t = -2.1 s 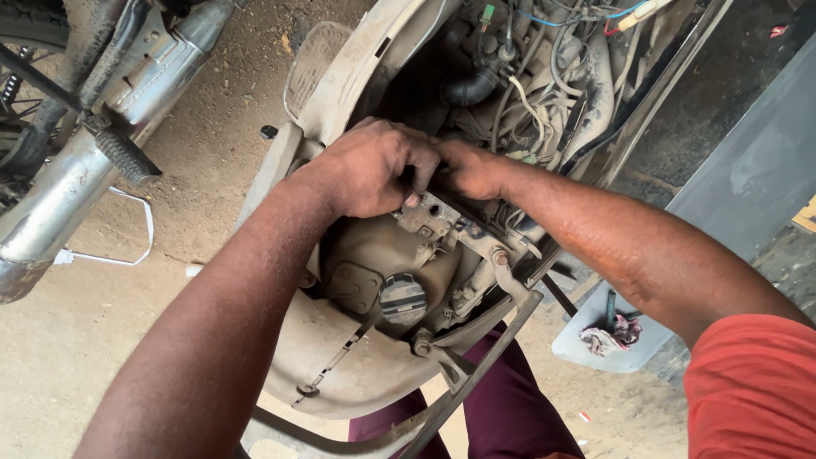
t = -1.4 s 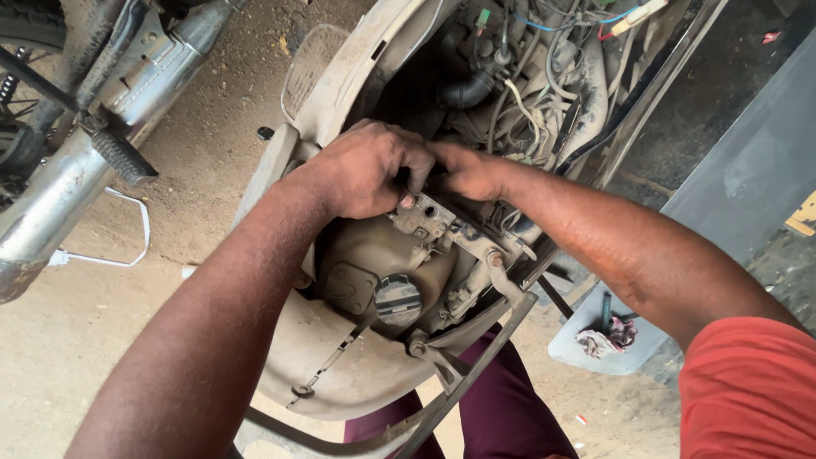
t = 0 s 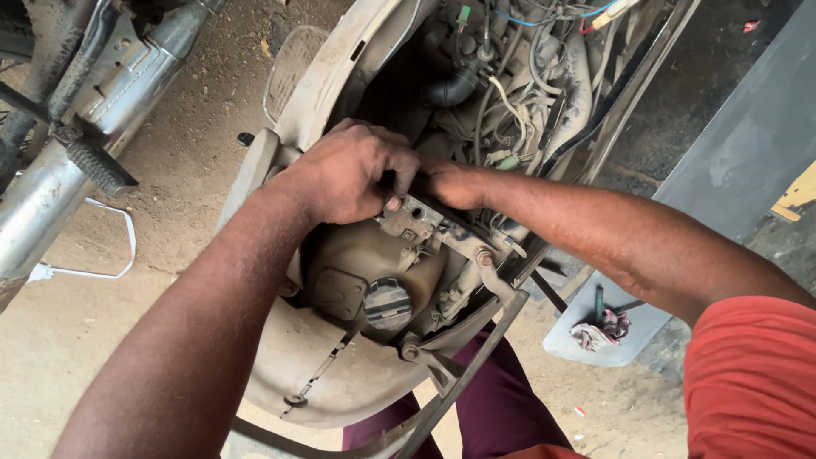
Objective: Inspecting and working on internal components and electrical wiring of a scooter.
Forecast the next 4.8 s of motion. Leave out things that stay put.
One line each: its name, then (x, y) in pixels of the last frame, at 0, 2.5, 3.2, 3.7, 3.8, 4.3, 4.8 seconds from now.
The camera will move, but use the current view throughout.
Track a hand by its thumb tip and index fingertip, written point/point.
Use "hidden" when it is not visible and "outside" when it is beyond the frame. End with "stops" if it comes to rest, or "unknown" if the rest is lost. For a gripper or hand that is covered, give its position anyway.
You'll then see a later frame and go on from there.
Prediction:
left hand: (386, 201)/(393, 195) (368, 201)/(368, 203) (395, 283)/(388, 242) (389, 245)/(394, 217) (389, 239)/(394, 216) (395, 234)/(387, 214) (407, 244)/(385, 204)
right hand: (404, 191)/(391, 187) (585, 256)/(589, 249) (394, 197)/(390, 189) (396, 203)/(383, 198) (396, 206)/(383, 204) (397, 195)/(378, 208) (395, 211)/(389, 204)

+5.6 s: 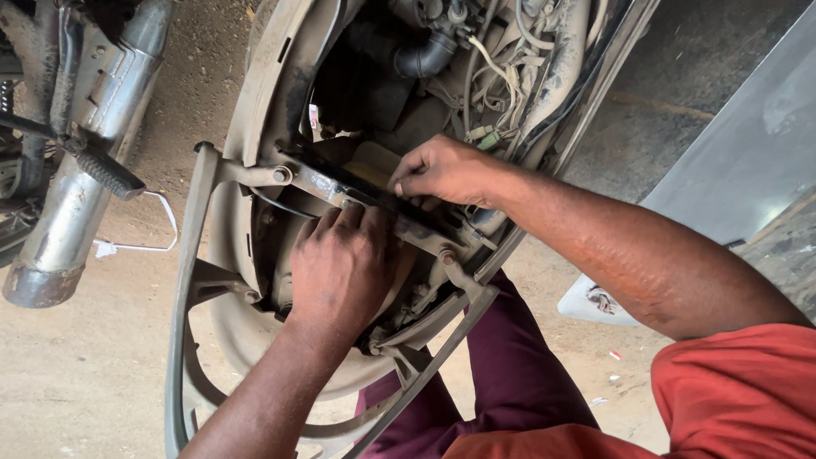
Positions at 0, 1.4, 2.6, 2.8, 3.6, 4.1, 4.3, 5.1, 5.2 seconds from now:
left hand: (403, 240)/(380, 210) (404, 239)/(378, 214) (406, 242)/(391, 209) (406, 243)/(393, 218) (399, 242)/(380, 233) (390, 242)/(374, 232) (396, 237)/(369, 240) (400, 243)/(375, 220) (401, 245)/(379, 214)
right hand: (397, 189)/(393, 189) (400, 200)/(389, 198) (392, 183)/(401, 203) stops

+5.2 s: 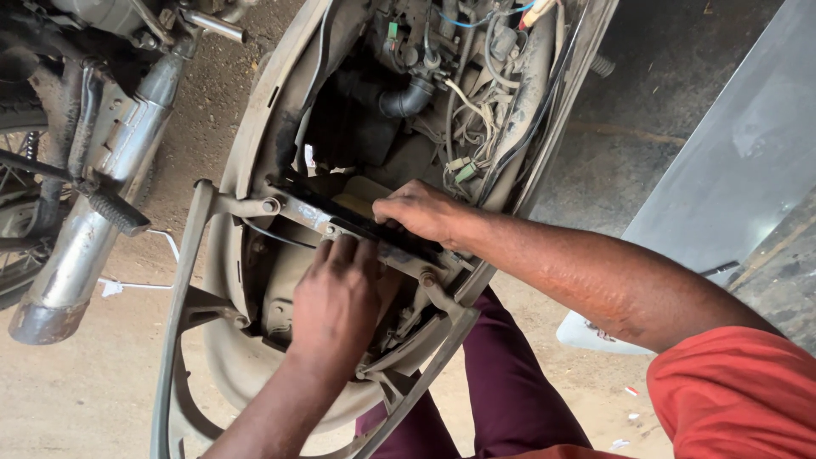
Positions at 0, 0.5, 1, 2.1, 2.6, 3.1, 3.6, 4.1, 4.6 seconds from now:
left hand: (385, 271)/(364, 244) (390, 271)/(358, 256) (390, 266)/(356, 263) (388, 266)/(360, 254) (386, 267)/(355, 257) (387, 266)/(361, 264) (385, 262)/(362, 257) stops

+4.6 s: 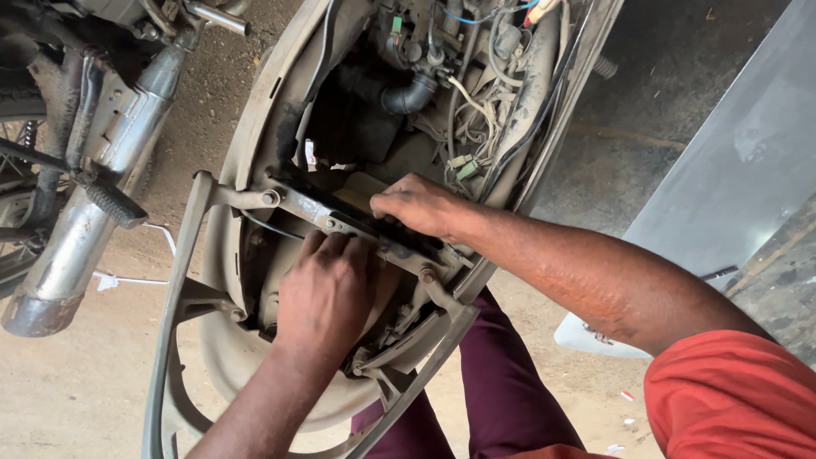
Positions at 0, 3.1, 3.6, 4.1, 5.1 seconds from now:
T-handle socket wrench with green grip: (718, 274) hidden hidden (645, 236) (546, 269)
left hand: (384, 265)/(364, 254) (375, 183)/(344, 180) (378, 191)/(365, 162) (385, 180)/(383, 156) (387, 166)/(387, 143)

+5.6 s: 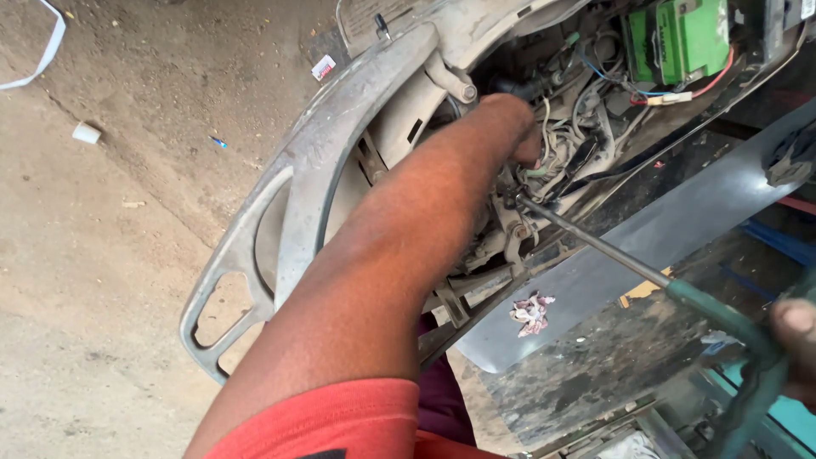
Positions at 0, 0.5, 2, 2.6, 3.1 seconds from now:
T-handle socket wrench with green grip: (657, 278) hidden (630, 291) (647, 268) (644, 256)
left hand: (519, 172)/(500, 156) (521, 170)/(505, 154) (524, 170)/(507, 156) (528, 165)/(510, 148) (515, 147)/(508, 136)

